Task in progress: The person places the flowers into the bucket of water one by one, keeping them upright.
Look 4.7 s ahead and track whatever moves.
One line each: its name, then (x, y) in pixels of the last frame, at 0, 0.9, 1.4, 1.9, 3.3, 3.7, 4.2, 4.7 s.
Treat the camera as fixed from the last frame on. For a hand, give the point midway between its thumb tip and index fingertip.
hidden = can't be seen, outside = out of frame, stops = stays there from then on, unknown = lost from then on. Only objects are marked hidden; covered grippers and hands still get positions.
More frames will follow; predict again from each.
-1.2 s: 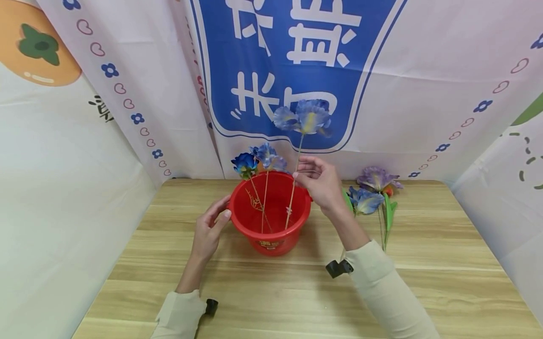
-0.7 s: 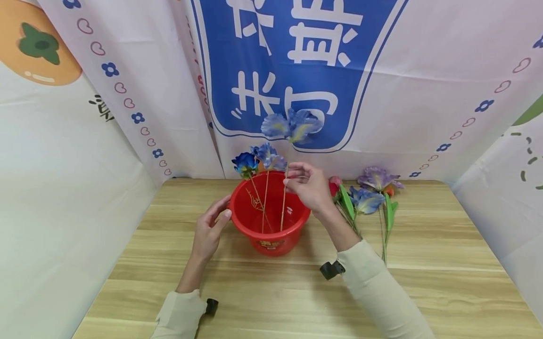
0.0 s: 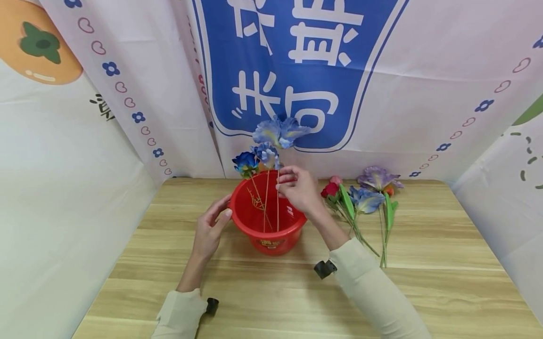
light blue iris flower: (278, 164) (272, 171) (279, 175) stops
right hand: (270, 179) (264, 187) (265, 188) (276, 185) (348, 191) (355, 198) (354, 205) (352, 211)

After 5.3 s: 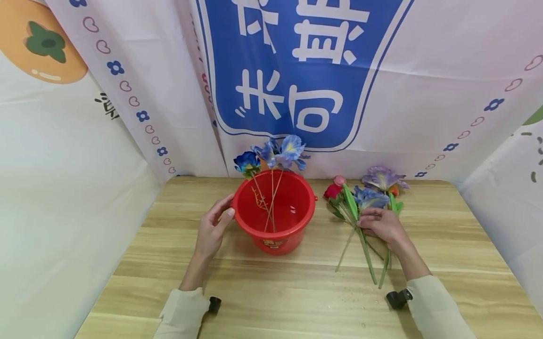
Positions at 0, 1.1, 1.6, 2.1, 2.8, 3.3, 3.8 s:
pink tulip with green leaves: (357, 219) (368, 213) (373, 209) (374, 204) (373, 184) (360, 169) (345, 156)
right hand: (351, 217) (359, 211) (366, 207) (367, 204) (364, 192) (350, 178) (335, 165)

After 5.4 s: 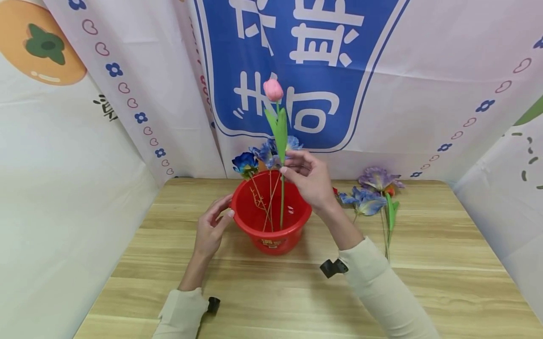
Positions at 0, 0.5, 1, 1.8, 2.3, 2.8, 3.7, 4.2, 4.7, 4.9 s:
pink tulip with green leaves: (282, 153) (271, 162) (265, 170) (264, 181) stops
right hand: (276, 162) (266, 173) (261, 181) (260, 188) (274, 177) (313, 178) (350, 198) (353, 206) (348, 214) (347, 218)

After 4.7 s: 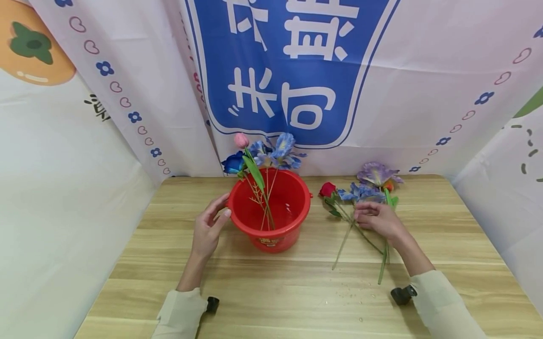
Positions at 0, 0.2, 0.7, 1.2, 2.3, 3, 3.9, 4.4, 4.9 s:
red rose: (346, 216) (346, 216) (346, 216) (346, 218) (350, 200) (344, 181) (331, 158) (321, 148) (306, 148)
right hand: (346, 211) (345, 215) (344, 220) (343, 224) (345, 210) (337, 192) (324, 176) (312, 166) (298, 162)

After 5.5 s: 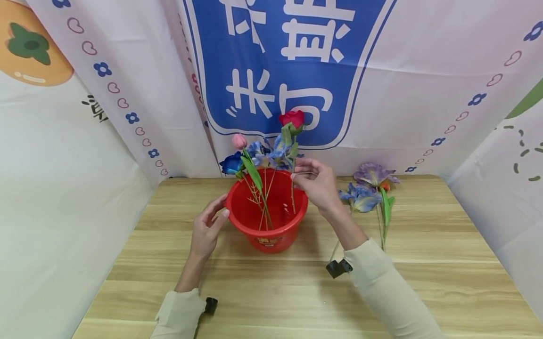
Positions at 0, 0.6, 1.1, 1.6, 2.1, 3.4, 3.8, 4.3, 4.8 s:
red rose: (294, 154) (280, 159) (276, 165) (279, 186) (285, 186) (288, 189) stops
right hand: (285, 169) (274, 175) (276, 177) (282, 177) (291, 175) (325, 179) (341, 188) (347, 202) (344, 216)

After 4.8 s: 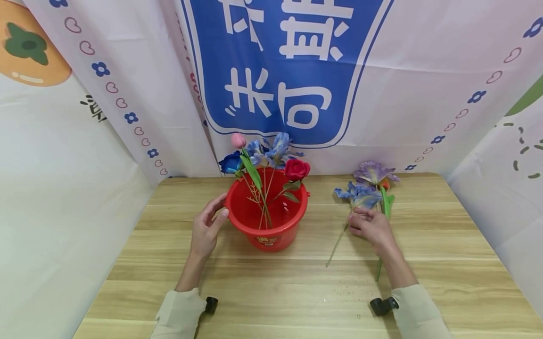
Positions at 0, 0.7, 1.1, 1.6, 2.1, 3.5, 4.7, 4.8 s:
light blue iris flower: (353, 211) (351, 210) (349, 208) (350, 195) (348, 178) (316, 142) (276, 158) (274, 158)
right hand: (344, 215) (343, 215) (341, 212) (341, 200) (338, 184) (305, 148) (269, 161) (267, 162)

